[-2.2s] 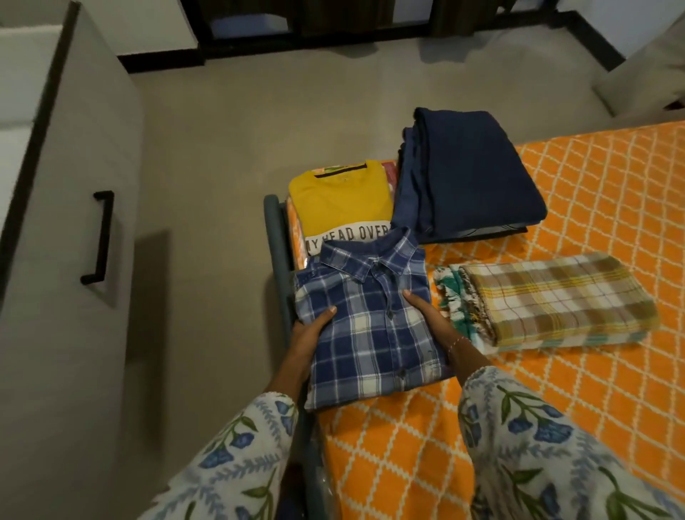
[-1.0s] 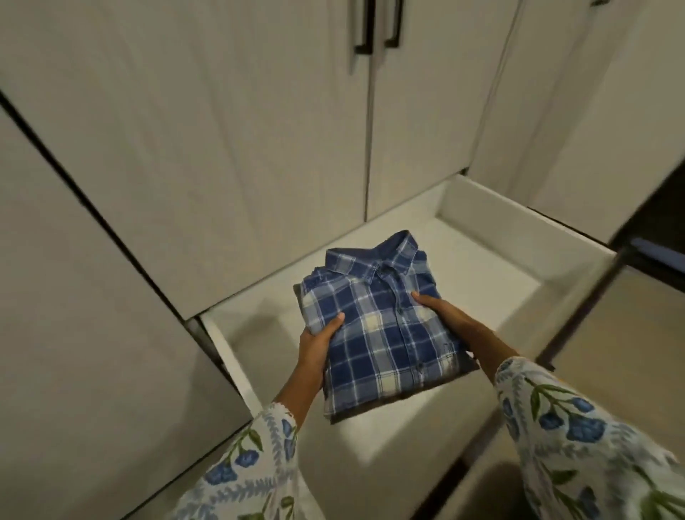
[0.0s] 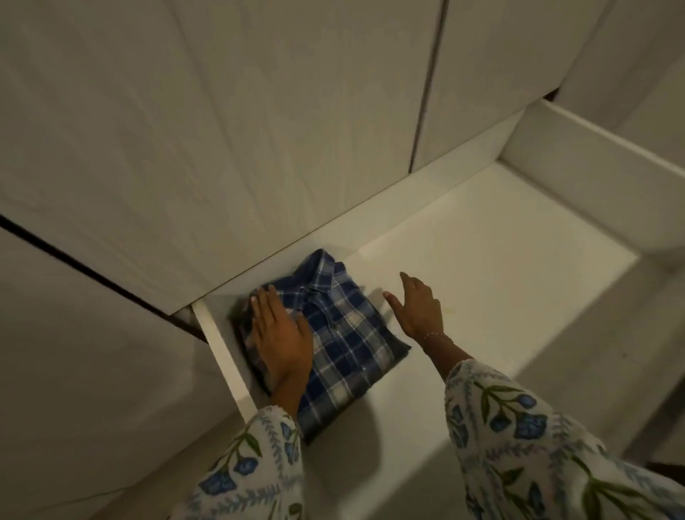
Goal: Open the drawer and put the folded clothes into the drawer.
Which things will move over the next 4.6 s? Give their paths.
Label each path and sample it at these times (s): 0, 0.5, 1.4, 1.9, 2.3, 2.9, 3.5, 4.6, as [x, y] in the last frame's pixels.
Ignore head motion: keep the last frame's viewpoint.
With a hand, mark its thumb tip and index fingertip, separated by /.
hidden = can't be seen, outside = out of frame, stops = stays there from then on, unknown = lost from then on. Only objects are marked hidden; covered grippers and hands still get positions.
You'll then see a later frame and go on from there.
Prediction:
folded blue plaid shirt stack: [324, 343] [310, 337] stops
folded yellow-brown plaid towels: outside outside outside outside outside outside [475, 403] [481, 377]
left hand: [295, 311]/[265, 290] [665, 398]/[648, 326] outside outside outside outside [413, 467]/[413, 456] outside
right hand: [387, 291]/[404, 272] [670, 398]/outside unknown

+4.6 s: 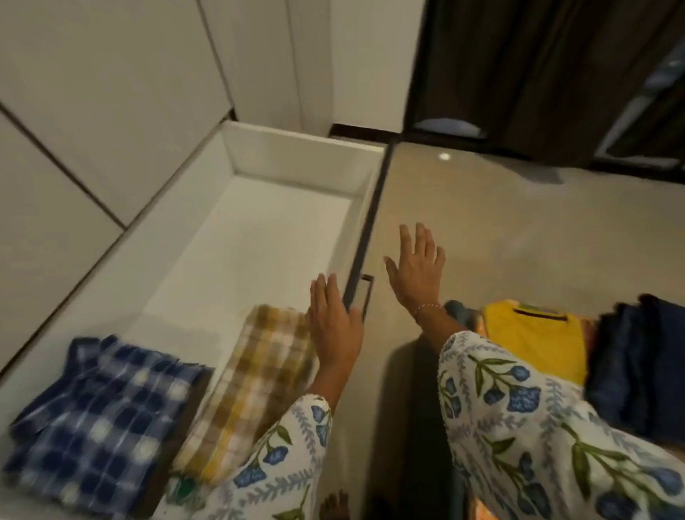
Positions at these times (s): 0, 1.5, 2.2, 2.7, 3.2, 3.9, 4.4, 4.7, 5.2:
folded yellow printed T-shirt: [538, 343] [523, 318] [300, 213] [190, 302] stops
folded navy trousers stack: [644, 370] [644, 370] [644, 370] [644, 370] [644, 370] [644, 370] [644, 370] [667, 384] [662, 379]
left hand: [348, 305]/[329, 272] [496, 303]/[487, 297] [257, 220]/[251, 210] [157, 339]/[150, 342] [192, 283]/[166, 276] [488, 217]/[475, 194] [673, 340]/[585, 320] [673, 351]/[593, 346] [655, 347]/[620, 339]
right hand: [387, 254]/[404, 223] [559, 308]/[557, 306] [316, 176]/[312, 169] [203, 266]/[201, 262] [233, 240]/[225, 222] [504, 239]/[524, 214] outside outside outside

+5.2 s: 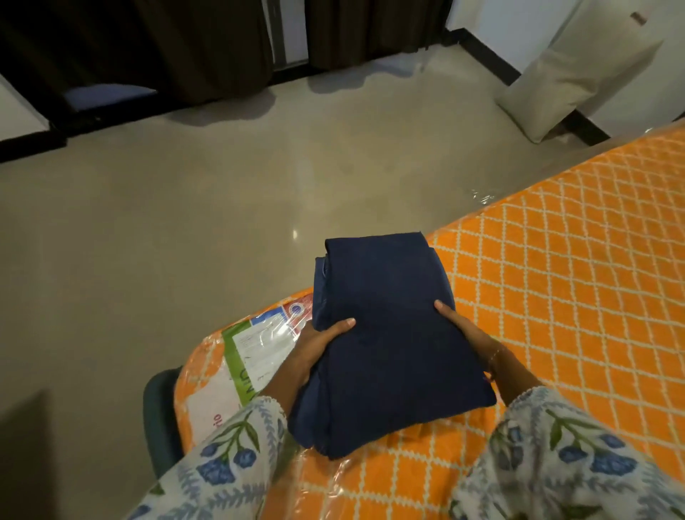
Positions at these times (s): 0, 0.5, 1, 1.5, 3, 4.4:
folded navy trousers stack: [387, 341] [232, 383] hidden outside hidden hidden
left hand: [357, 317]/[339, 310] [189, 353]/[192, 343] unknown
right hand: [430, 306]/[418, 321] [291, 332]/[311, 334] unknown

